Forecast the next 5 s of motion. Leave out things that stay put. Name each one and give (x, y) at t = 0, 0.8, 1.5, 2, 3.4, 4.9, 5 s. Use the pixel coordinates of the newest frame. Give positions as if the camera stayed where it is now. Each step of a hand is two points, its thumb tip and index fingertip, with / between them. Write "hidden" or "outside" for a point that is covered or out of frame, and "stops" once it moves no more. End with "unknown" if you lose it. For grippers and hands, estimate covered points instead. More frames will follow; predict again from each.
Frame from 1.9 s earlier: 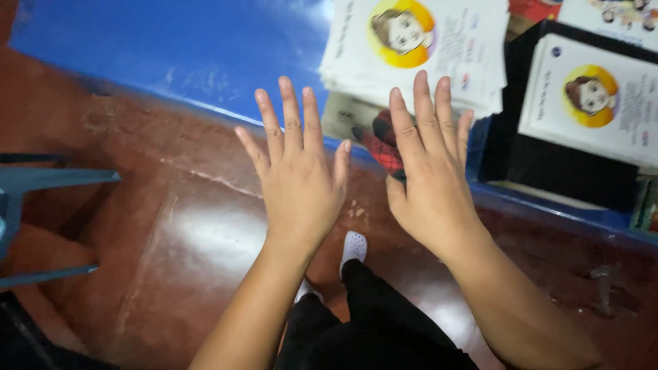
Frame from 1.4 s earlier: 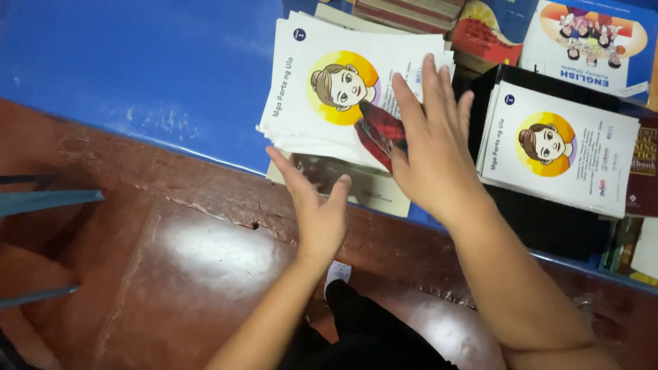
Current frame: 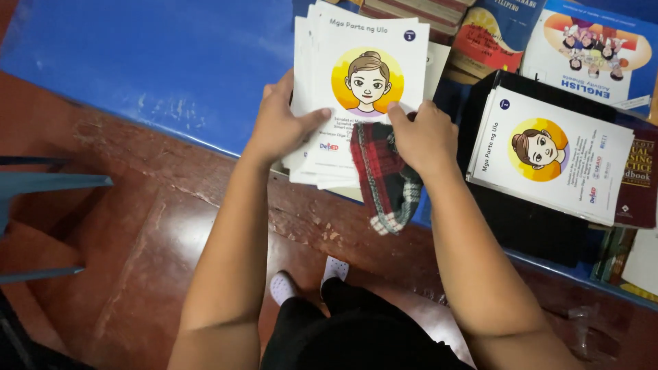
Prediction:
red and black plaid cloth: (385, 175) (362, 165) (324, 141) hidden hidden (403, 144) (425, 146)
white booklet with girl's face: (365, 95) (348, 113) (356, 123) (360, 123) (352, 119) (396, 119) (423, 123)
stack of white booklets: (358, 105) (362, 132) stops
left hand: (323, 116)/(298, 70) (319, 131)/(316, 83) (312, 126)/(316, 85) (316, 122)/(314, 84) (308, 112)/(317, 82) (391, 148)/(383, 89) (391, 143)/(406, 96)
right hand: (395, 107)/(415, 124) (362, 87)/(375, 88) (328, 145)/(321, 108) (316, 128)/(318, 87) (393, 111)/(401, 71) (411, 124)/(415, 93) (418, 123)/(434, 84)

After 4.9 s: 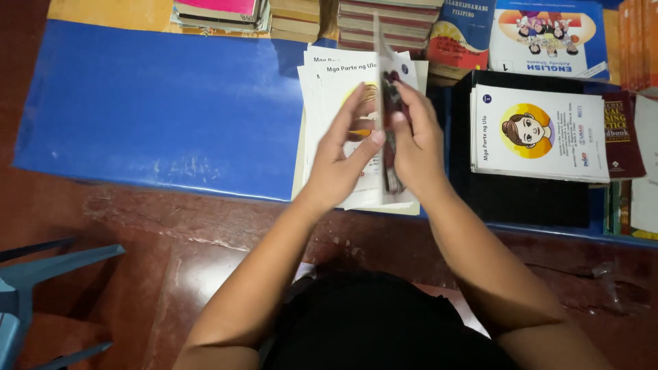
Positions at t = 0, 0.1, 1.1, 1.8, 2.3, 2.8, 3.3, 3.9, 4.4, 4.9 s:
red and black plaid cloth: (392, 134) (412, 129) (366, 128) (384, 100) (382, 117) (362, 151) (352, 170) (260, 149) (260, 158) (218, 136)
white booklet with girl's face: (381, 108) (406, 103) (361, 123) (361, 124) (348, 118) (346, 115) (312, 58) (206, 99) (224, 120) (209, 116)
left hand: (382, 137)/(363, 86) (381, 129)/(385, 88) (328, 156)/(316, 124) (321, 154)/(307, 122) (315, 150)/(303, 120) (304, 147)/(295, 119) (342, 135)/(344, 90) (201, 138)/(168, 108) (217, 154)/(198, 129) (217, 151)/(195, 127)
right hand: (395, 114)/(392, 85) (401, 109)/(408, 72) (362, 122)/(348, 100) (399, 103)/(377, 57) (386, 116)/(375, 85) (365, 142)/(349, 119) (342, 92)/(344, 45) (250, 125)/(265, 109) (261, 135)/(262, 114) (224, 132)/(212, 96)

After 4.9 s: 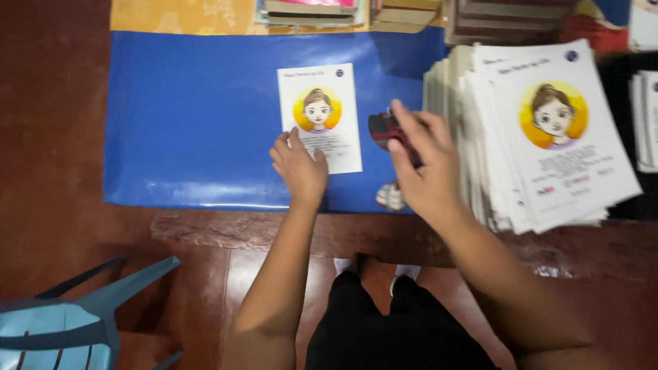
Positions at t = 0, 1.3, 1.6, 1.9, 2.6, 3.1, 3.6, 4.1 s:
red and black plaid cloth: (391, 149) (514, 72) (496, 72) (500, 155) (531, 121) (538, 140) (576, 132) (611, 130)
white booklet with girl's face: (320, 119) (328, 103) stops
white booklet with girl's face: (555, 134) (548, 112) (538, 112) (541, 110) (544, 109) (538, 111) (616, 84) (567, 117)
left hand: (319, 155)/(297, 131) (492, 154)/(475, 108) (488, 154)/(470, 108) (481, 153)/(476, 103) (478, 136)/(482, 98) (488, 151)/(463, 121) (539, 141)/(543, 117) (510, 155)/(520, 122)
right hand: (390, 143)/(392, 106) (514, 61)/(522, 25) (502, 72)/(494, 35) (492, 162)/(487, 118) (535, 130)/(541, 89) (549, 141)/(536, 114) (608, 95)/(586, 67) (599, 119)/(617, 90)

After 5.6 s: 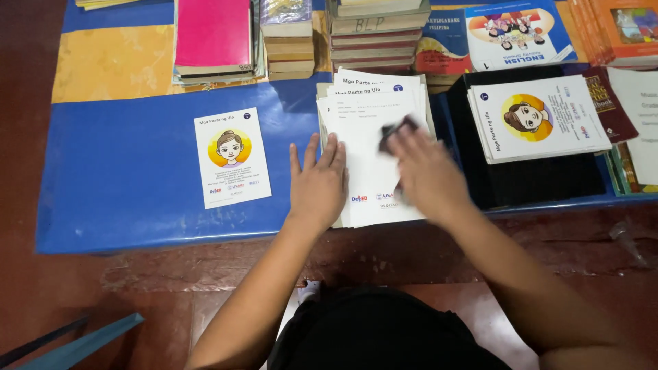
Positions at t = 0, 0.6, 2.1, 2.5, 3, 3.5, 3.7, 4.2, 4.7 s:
red and black plaid cloth: (398, 144) (411, 144) (483, 155) (439, 176) (321, 183) (283, 187) (283, 191) (287, 185) (365, 158)
white booklet with girl's face: (378, 156) (378, 154) (394, 155) (431, 82) (235, 131) (236, 158) (242, 163) (215, 162) (226, 154)
white booklet with girl's face: (370, 92) (370, 92) (370, 92) (370, 92) (370, 92) (370, 92) (370, 92) (370, 92) (381, 141)
left hand: (344, 171)/(339, 146) (340, 175)/(339, 144) (441, 197)/(410, 158) (396, 148)/(401, 121) (199, 187)/(191, 147) (225, 198)/(215, 173) (233, 201)/(222, 178) (251, 190)/(238, 168) (355, 185)/(341, 150)
right hand: (400, 167)/(387, 135) (415, 170)/(412, 134) (479, 141)/(489, 113) (418, 164)/(416, 135) (301, 172)/(305, 142) (271, 183)/(283, 162) (272, 187)/(284, 168) (296, 184)/(298, 132) (376, 179)/(359, 152)

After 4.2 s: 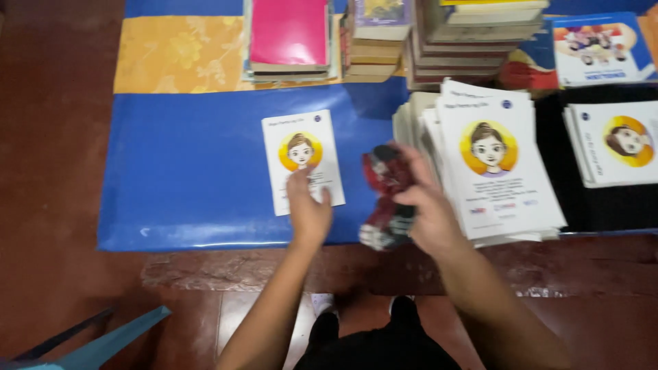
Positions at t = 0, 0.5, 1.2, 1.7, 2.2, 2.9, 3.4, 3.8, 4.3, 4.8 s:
red and black plaid cloth: (387, 195) (460, 172) (471, 101) (498, 149) (484, 145) (457, 177) (456, 167) (466, 159) (540, 150) (567, 142)
white booklet with girl's face: (302, 162) (326, 158) stops
white booklet with girl's face: (496, 164) (507, 159) (491, 161) (492, 156) (485, 158) (476, 155) (464, 159) (475, 159) (586, 158) (500, 159)
left hand: (324, 192)/(313, 168) (451, 200)/(439, 162) (435, 201)/(421, 165) (436, 191)/(422, 165) (431, 175)/(424, 166) (423, 174)/(408, 139) (412, 161)/(396, 143) (422, 150)/(404, 142) (527, 152)/(531, 133) (429, 177)/(422, 153)
right hand: (400, 196)/(401, 140) (469, 194)/(454, 165) (476, 118)/(479, 90) (498, 174)/(499, 142) (479, 172)/(486, 142) (443, 204)/(438, 178) (449, 187)/(444, 160) (465, 177)/(461, 151) (511, 170)/(537, 122) (546, 149)/(584, 118)

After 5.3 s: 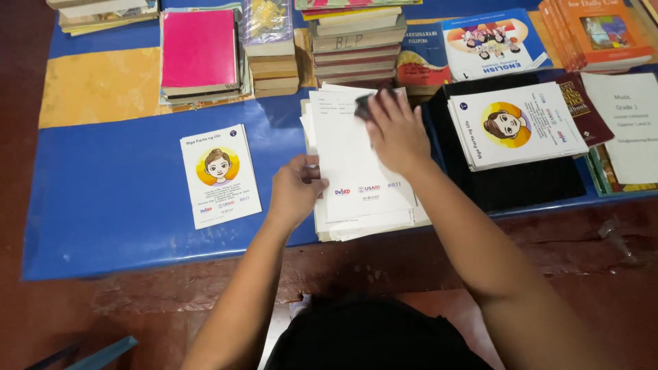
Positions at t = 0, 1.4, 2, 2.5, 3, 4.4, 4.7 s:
red and black plaid cloth: (372, 107) (376, 100) (275, 176) (272, 190) (251, 191) (358, 107) (371, 133)
white booklet with girl's face: (360, 154) (322, 99) (222, 166) (228, 184) (230, 181) (230, 175) (230, 175)
left hand: (325, 184)/(319, 164) (335, 160)/(324, 129) (217, 211)/(200, 192) (226, 219)/(212, 204) (224, 214)/(205, 198) (353, 206)/(333, 169) (352, 201)/(335, 165)
right hand: (369, 126)/(371, 100) (394, 142)/(388, 80) (268, 192)/(272, 164) (275, 204)/(277, 183) (256, 202)/(241, 174) (352, 128)/(350, 113) (361, 157)/(371, 144)

